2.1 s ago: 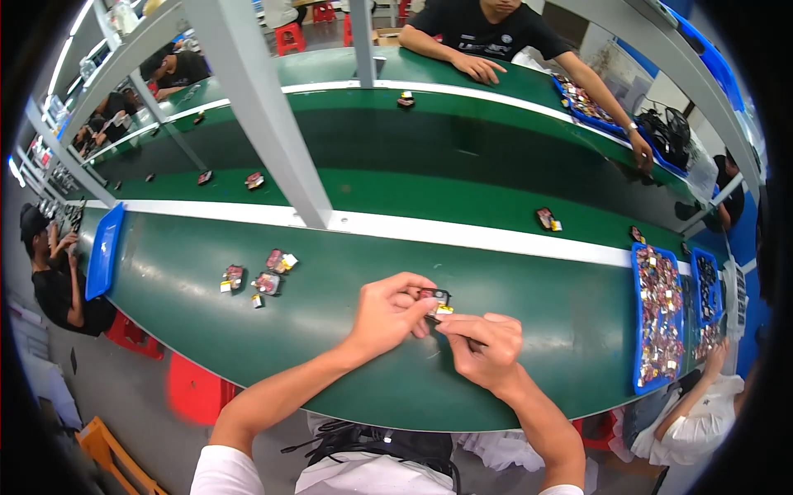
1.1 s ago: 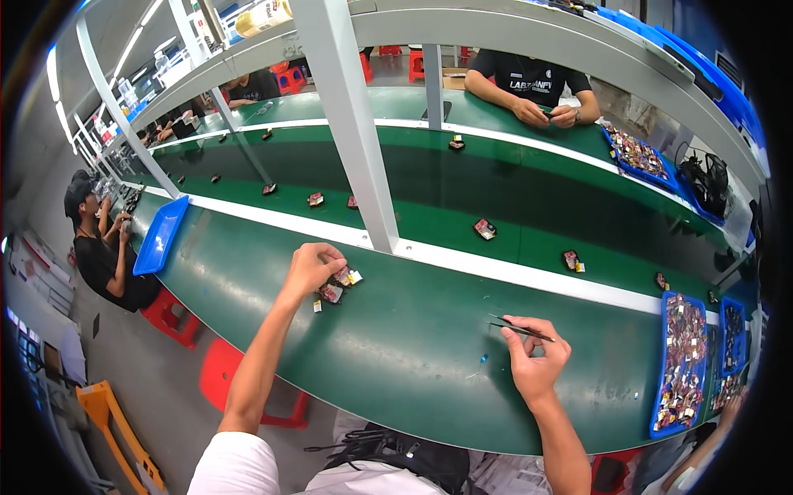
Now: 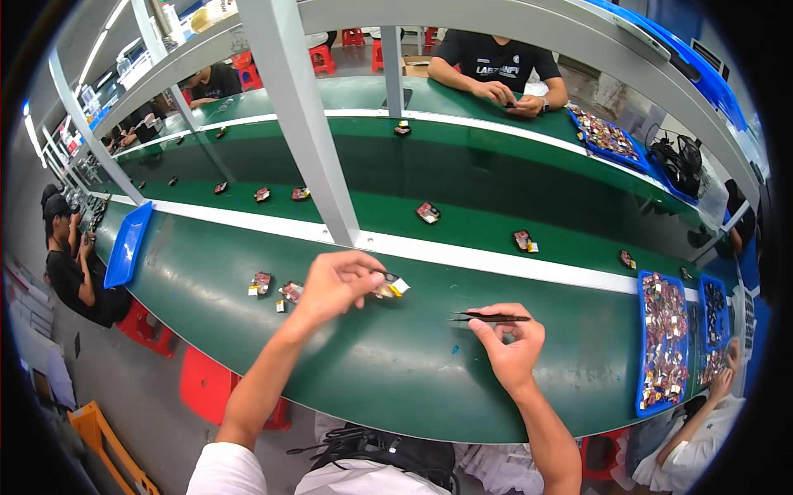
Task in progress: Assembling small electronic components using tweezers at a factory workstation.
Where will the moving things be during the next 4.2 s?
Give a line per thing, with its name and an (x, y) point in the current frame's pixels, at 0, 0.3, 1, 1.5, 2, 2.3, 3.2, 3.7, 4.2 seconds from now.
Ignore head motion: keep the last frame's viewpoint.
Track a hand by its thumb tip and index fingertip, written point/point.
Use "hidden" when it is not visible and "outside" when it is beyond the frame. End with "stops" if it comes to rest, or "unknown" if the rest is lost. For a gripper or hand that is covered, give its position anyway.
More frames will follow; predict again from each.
black tweezers: (493, 318) (491, 321) (494, 320) (504, 317) (510, 318) (512, 325) (518, 326) (529, 334) (536, 330)
small circuit module with battery: (388, 286) (451, 313) (461, 312) (470, 314) (476, 315) (481, 316) (486, 317) (501, 318) (503, 317)
left hand: (382, 279)/(383, 272) (441, 307)/(440, 302) (451, 311)/(450, 299) (460, 315)/(460, 301) (466, 317)/(470, 302) (469, 314)/(474, 303) (477, 312)/(480, 302) (491, 314)/(494, 303) (497, 313)/(498, 304)
right hand: (477, 319)/(484, 311) (472, 325)/(479, 317) (478, 323)/(486, 315) (488, 322)/(494, 314) (494, 323)/(501, 314) (496, 326)/(503, 321) (502, 329)/(511, 321) (514, 336)/(521, 331) (525, 330)/(533, 326)

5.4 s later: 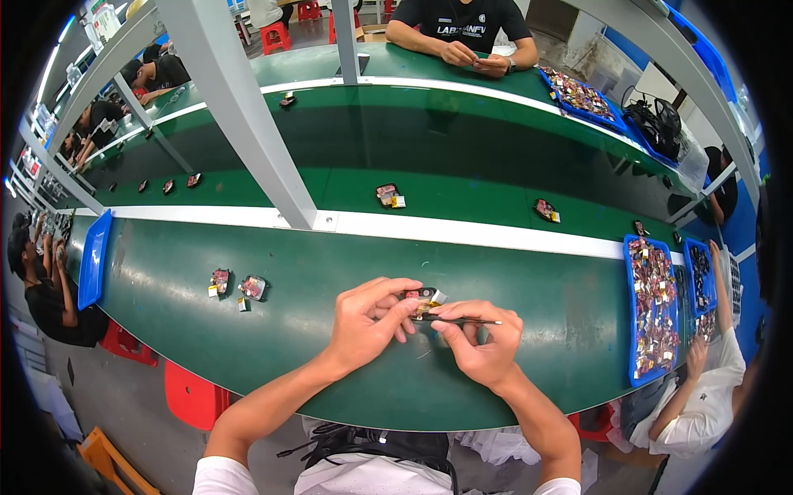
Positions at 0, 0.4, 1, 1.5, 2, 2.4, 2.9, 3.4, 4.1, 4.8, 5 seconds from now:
black tweezers: (461, 321) (464, 318) (466, 324) (489, 300) (476, 296) (477, 295) (476, 295) (475, 294) (463, 307) (464, 306) (469, 302)
small circuit module with battery: (425, 301) (428, 304) (429, 306) (448, 252) (413, 189) stops
small circuit module with battery: (389, 196) (389, 196) (389, 196) (389, 196) (369, 204) (360, 208) (374, 234) (361, 290) (424, 302) (437, 293) (445, 296)
left hand: (413, 303)/(419, 287) (414, 303)/(421, 288) (418, 304)/(422, 287) (437, 247)/(437, 239) (353, 178)/(346, 172) (353, 196)/(356, 192) (379, 220)/(379, 210) (383, 271)/(381, 265) (411, 296)/(412, 292) (415, 293)/(412, 285) (420, 295)/(416, 286)
right hand: (439, 321)/(449, 316) (442, 321)/(451, 313) (442, 323)/(450, 320) (467, 294)/(476, 290) (457, 296)/(465, 288) (458, 297)/(468, 289) unknown

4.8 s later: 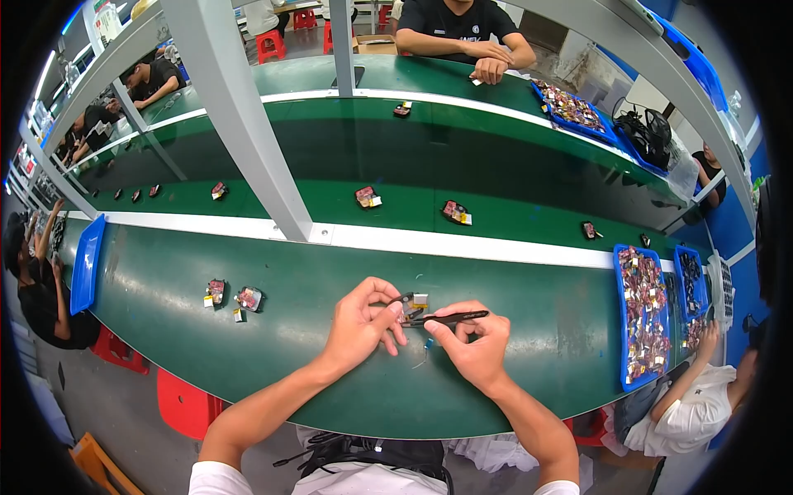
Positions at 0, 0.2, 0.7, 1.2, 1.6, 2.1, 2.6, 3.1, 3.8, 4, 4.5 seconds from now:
black tweezers: (449, 318) (453, 315) (460, 312) (459, 324) (464, 326) (470, 328) (479, 326) (478, 320) stops
small circuit module with battery: (413, 307) (418, 310) (422, 311) (425, 312) (428, 314) (429, 314) (432, 314) (440, 318) (429, 321) (427, 319) (427, 312)
left hand: (400, 306)/(397, 297) (404, 308)/(401, 299) (407, 309)/(406, 301) (409, 305)/(414, 301) (411, 305)/(420, 302) (411, 300)/(420, 301) (414, 303)/(426, 299) (431, 327)/(438, 303) (420, 318)/(427, 308) (416, 313)/(424, 299) (417, 319)/(424, 295)
right hand: (432, 322)/(441, 312) (435, 321)/(441, 312) (440, 319)/(447, 311) (440, 323)/(447, 318) (443, 327)/(452, 323) (446, 327)/(456, 324) (454, 325)/(464, 322) (456, 320)/(466, 316) stops

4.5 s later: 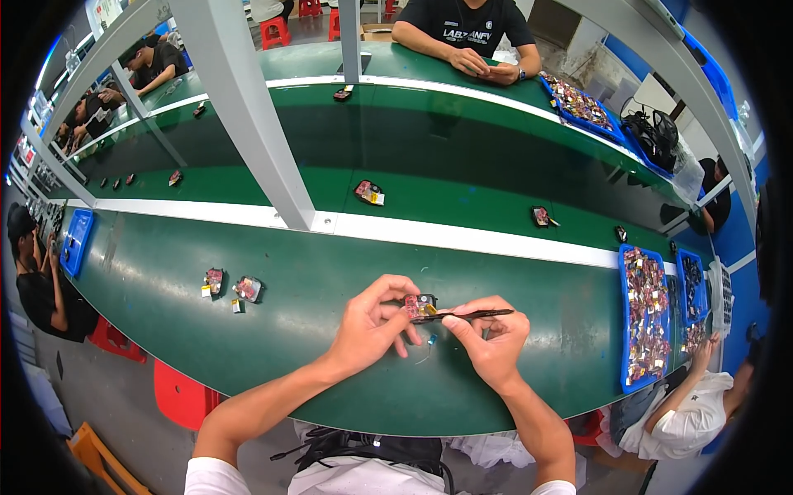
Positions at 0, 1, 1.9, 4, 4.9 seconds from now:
black tweezers: (468, 314) (463, 320) (458, 324) (466, 313) (473, 294)
small circuit module with battery: (420, 307) (420, 308) (419, 308) (344, 174) (344, 174)
small circuit module with battery: (368, 193) (368, 193) (368, 193) hidden (391, 280)
left hand: (409, 313)/(418, 288) (408, 302)/(420, 291) (407, 304)/(416, 290) (313, 193)/(312, 185) (390, 279)/(392, 266)
right hand: (448, 316)/(456, 311) (440, 321)/(448, 317) (438, 324)/(447, 320) (447, 309)/(456, 305) (455, 299)/(464, 291)

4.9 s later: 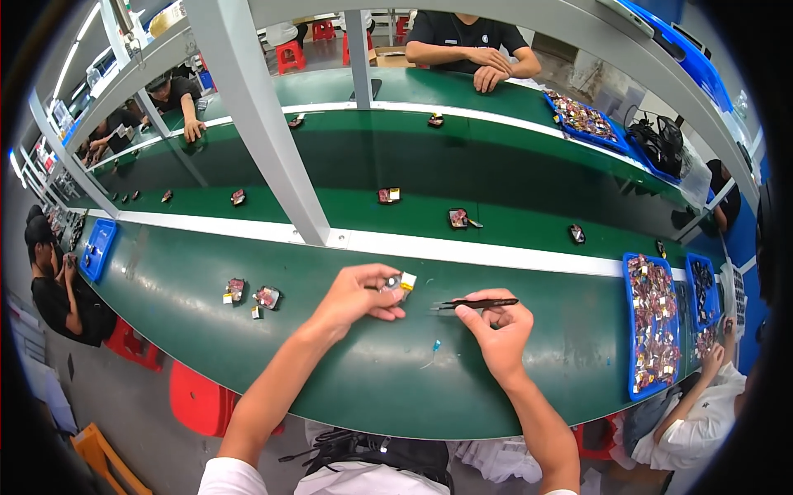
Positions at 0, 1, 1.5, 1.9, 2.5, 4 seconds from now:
black tweezers: (478, 303) (467, 314) (467, 313) (470, 316) (467, 324) (488, 309)
small circuit module with battery: (398, 285) (414, 304) (416, 306) (415, 306) (416, 304) (437, 244)
left hand: (401, 290)/(404, 280) (415, 319)/(421, 306) (418, 319)/(427, 306) (416, 312)/(427, 305) (417, 312)/(430, 308) (438, 247)/(440, 242)
right hand: (461, 308)/(469, 300) (449, 321)/(455, 312) (449, 321)/(455, 313) (450, 322)/(456, 315) (446, 325)/(453, 318) (468, 307)/(476, 301)

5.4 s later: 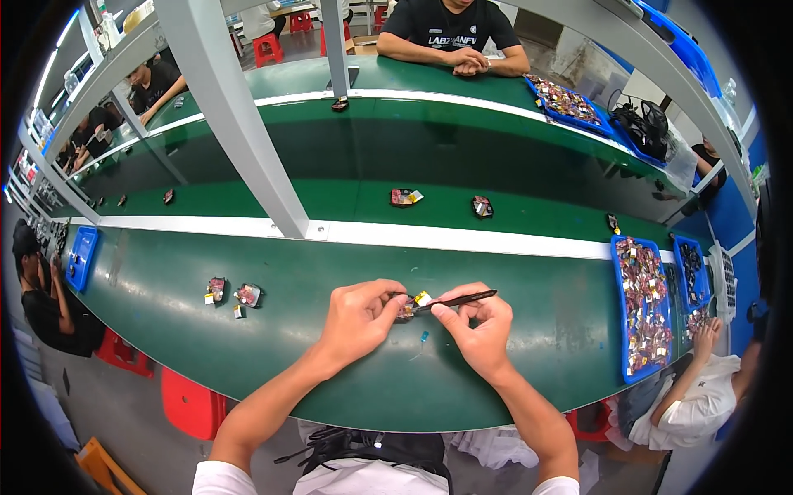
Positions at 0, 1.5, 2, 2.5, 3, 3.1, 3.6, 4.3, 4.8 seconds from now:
black tweezers: (458, 301) (462, 310) (457, 315) (464, 310) (461, 319) (460, 318) (455, 319) (453, 333) (445, 335)
left hand: (400, 297)/(400, 289) (406, 299)/(417, 283) (406, 302)/(413, 287) (403, 297)/(416, 283) (402, 295)/(417, 285) (403, 296)/(416, 285) (404, 301)/(414, 288) (406, 303)/(414, 290) (416, 294)/(418, 285)
right hand: (438, 306)/(445, 297) (441, 310)/(446, 306) (438, 316)/(445, 312) (441, 313)/(450, 307) (436, 318)/(445, 315) (436, 317)/(445, 314) (433, 319)/(440, 313) (432, 326)/(433, 323) (435, 321)/(432, 319)

